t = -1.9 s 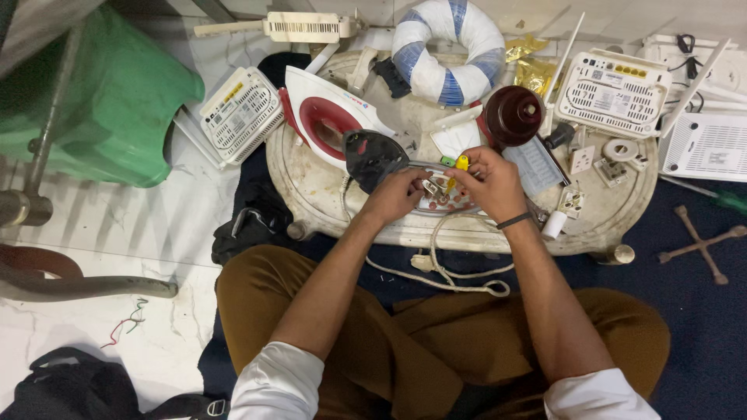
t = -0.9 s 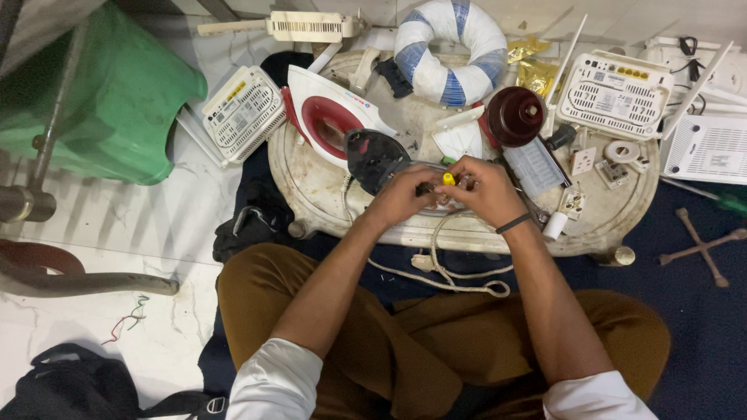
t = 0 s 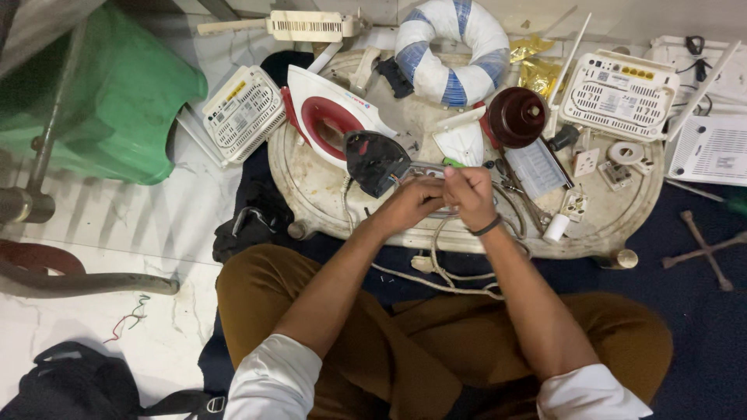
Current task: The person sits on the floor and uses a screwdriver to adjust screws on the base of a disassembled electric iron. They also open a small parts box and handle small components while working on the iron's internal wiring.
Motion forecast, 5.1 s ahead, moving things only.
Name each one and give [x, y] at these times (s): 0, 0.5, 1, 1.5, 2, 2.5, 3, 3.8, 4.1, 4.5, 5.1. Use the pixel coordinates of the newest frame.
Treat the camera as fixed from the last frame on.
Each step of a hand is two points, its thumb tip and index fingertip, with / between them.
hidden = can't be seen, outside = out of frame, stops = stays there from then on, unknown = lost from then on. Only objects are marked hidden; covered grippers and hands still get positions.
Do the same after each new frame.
yellow-handled screwdriver: hidden hidden hidden hidden [459, 184] hidden hidden hidden hidden [450, 169] [448, 177]
left hand: [448, 206]/[454, 202] [446, 200]/[446, 194] [448, 207]/[448, 197] [446, 206]/[447, 196] [446, 200]/[448, 194] [446, 202]/[449, 193] [445, 202]/[443, 192] [444, 203]/[439, 196] [442, 205]/[441, 194] [441, 192]/[439, 180] [444, 200]/[440, 185]
right hand: [451, 169]/[456, 199] [451, 160]/[444, 185] [473, 167]/[457, 196] [460, 164]/[460, 198] [481, 160]/[458, 177] [471, 165]/[458, 193] [458, 169]/[458, 197] [449, 172]/[446, 199] [445, 178]/[452, 205] [439, 171]/[440, 167] [447, 188]/[437, 166]

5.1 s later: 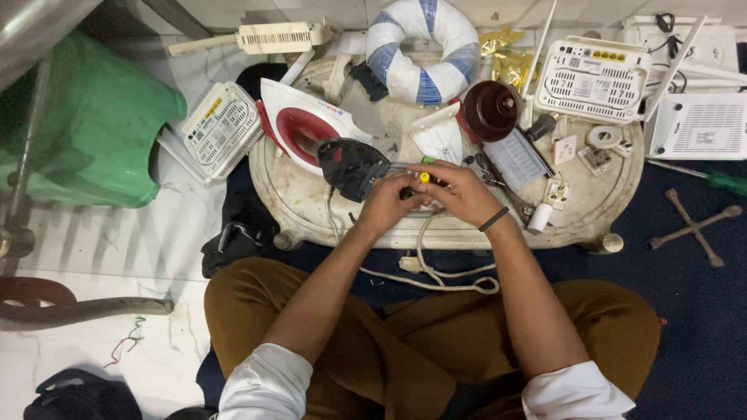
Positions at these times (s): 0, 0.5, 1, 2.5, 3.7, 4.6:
yellow-handled screwdriver: [424, 178] [462, 138] [470, 140] [457, 148] stops
green-handled screwdriver: [430, 160] [430, 160] [430, 160] [458, 165] [483, 149] [470, 153]
left hand: [426, 201]/[421, 187] [419, 201]/[426, 175] [420, 202]/[422, 179] [418, 209]/[427, 187] [425, 204]/[427, 201] [424, 205]/[427, 202]
right hand: [424, 190]/[413, 169] [474, 144]/[478, 134] [465, 166]/[467, 148] [448, 178]/[447, 170] [471, 159]/[472, 151] [459, 163]/[459, 154]

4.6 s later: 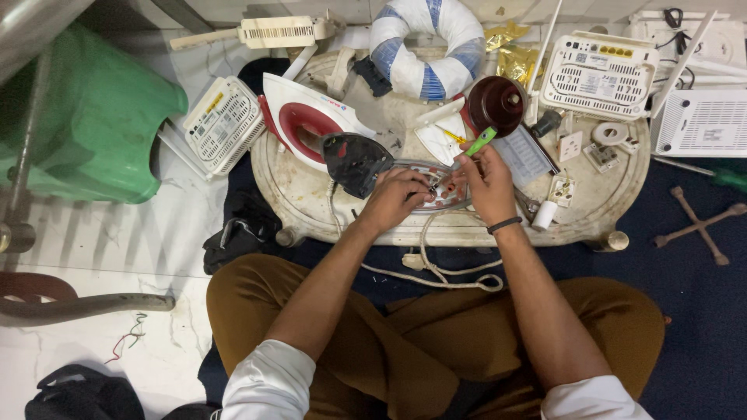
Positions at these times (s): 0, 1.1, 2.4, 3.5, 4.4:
green-handled screwdriver: [474, 147] [488, 144] [491, 143] [458, 160] [437, 182]
left hand: [426, 200]/[429, 197] [428, 191]/[427, 185] [430, 196]/[424, 182] [414, 205]/[426, 184] [434, 196]/[428, 189]
right hand: [462, 158]/[462, 149] [474, 155]/[476, 134] [475, 150]/[476, 142] [449, 172]/[453, 164] [440, 160]/[431, 182]

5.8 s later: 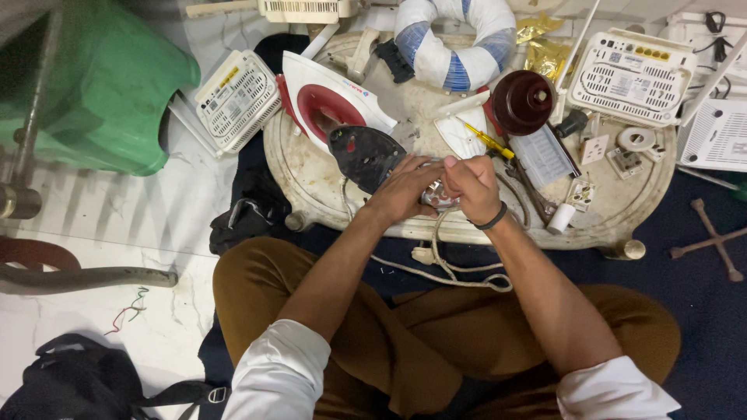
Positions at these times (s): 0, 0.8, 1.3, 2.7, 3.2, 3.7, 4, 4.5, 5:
green-handled screwdriver: hidden hidden [453, 182] hidden hidden hidden [502, 144] [482, 147] [487, 149]
left hand: [432, 219]/[450, 167] [430, 219]/[453, 169] [446, 204]/[452, 186] [428, 219]/[443, 164] [429, 220]/[443, 162] [427, 220]/[445, 161] [455, 193]/[457, 178] [442, 176]/[445, 177] [444, 178]/[446, 183]
right hand: [452, 159]/[468, 194] [447, 171]/[465, 201] [459, 161]/[451, 175] [469, 150]/[467, 187] [454, 159]/[471, 191] [479, 147]/[482, 179] [518, 123]/[504, 143] [498, 132]/[490, 115] [505, 135]/[515, 100]

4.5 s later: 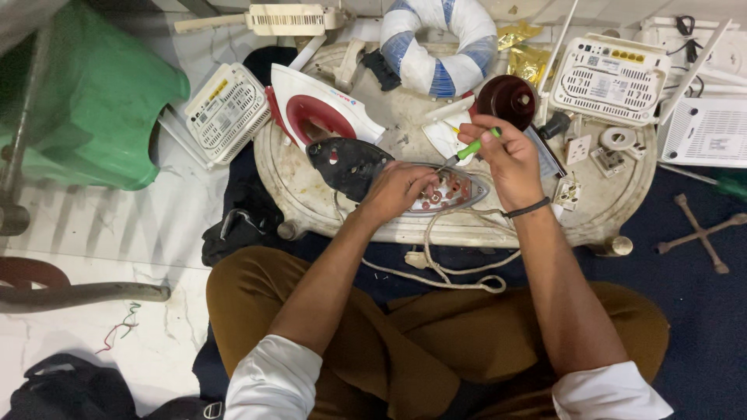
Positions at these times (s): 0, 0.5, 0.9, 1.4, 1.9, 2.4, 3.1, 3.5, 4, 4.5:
green-handled screwdriver: [469, 149] [473, 151] [470, 150] [471, 151] [451, 169] [463, 164] [456, 168] stops
left hand: [431, 179]/[435, 180] [433, 181]/[436, 186] [429, 179]/[432, 186] [425, 170]/[430, 166] [428, 174]/[435, 170] [419, 168]/[423, 162] [425, 174]/[429, 167] [425, 176]/[428, 170] [425, 178]/[431, 172] [424, 181]/[427, 178]
right hand: [483, 134]/[475, 118] [490, 136]/[498, 102] [491, 138]/[500, 110] [470, 152]/[475, 136] [449, 180]/[450, 166] [472, 171]/[474, 160] [458, 176]/[459, 168] [455, 177]/[456, 169] [457, 176]/[456, 168] [458, 183]/[453, 171]

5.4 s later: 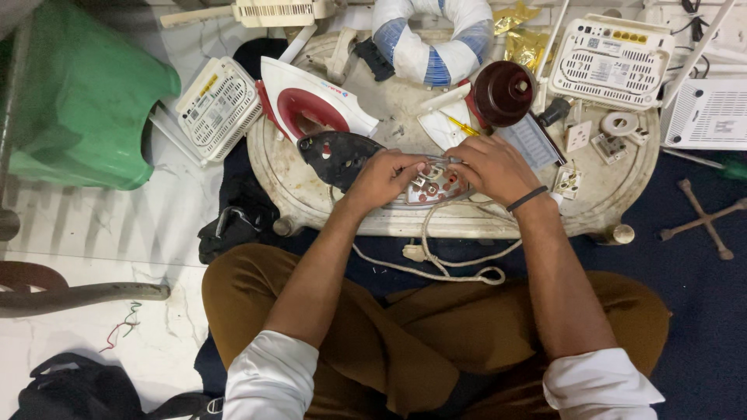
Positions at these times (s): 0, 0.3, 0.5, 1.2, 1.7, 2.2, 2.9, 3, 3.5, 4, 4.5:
green-handled screwdriver: [449, 160] [453, 161] [451, 165] [446, 169] [454, 166] [462, 162] [468, 154] [463, 158] [458, 162] [460, 161] [445, 174]
left hand: [423, 169]/[429, 164] [423, 169]/[429, 163] [421, 171]/[429, 164] [429, 176]/[437, 169] [426, 176]/[429, 169] [426, 175]/[430, 166] [415, 190]/[427, 170] [414, 190]/[427, 172] [414, 189]/[425, 171] [414, 189]/[426, 171] [427, 193]/[437, 168]
right hand: [456, 172]/[452, 158] [456, 173]/[453, 155] [449, 177]/[451, 160] [444, 178]/[454, 163] [446, 174]/[454, 161] [451, 173]/[455, 152] [458, 166]/[461, 156] [454, 172]/[455, 157] [450, 175]/[450, 161] [450, 175]/[449, 159] [441, 189]/[439, 172]

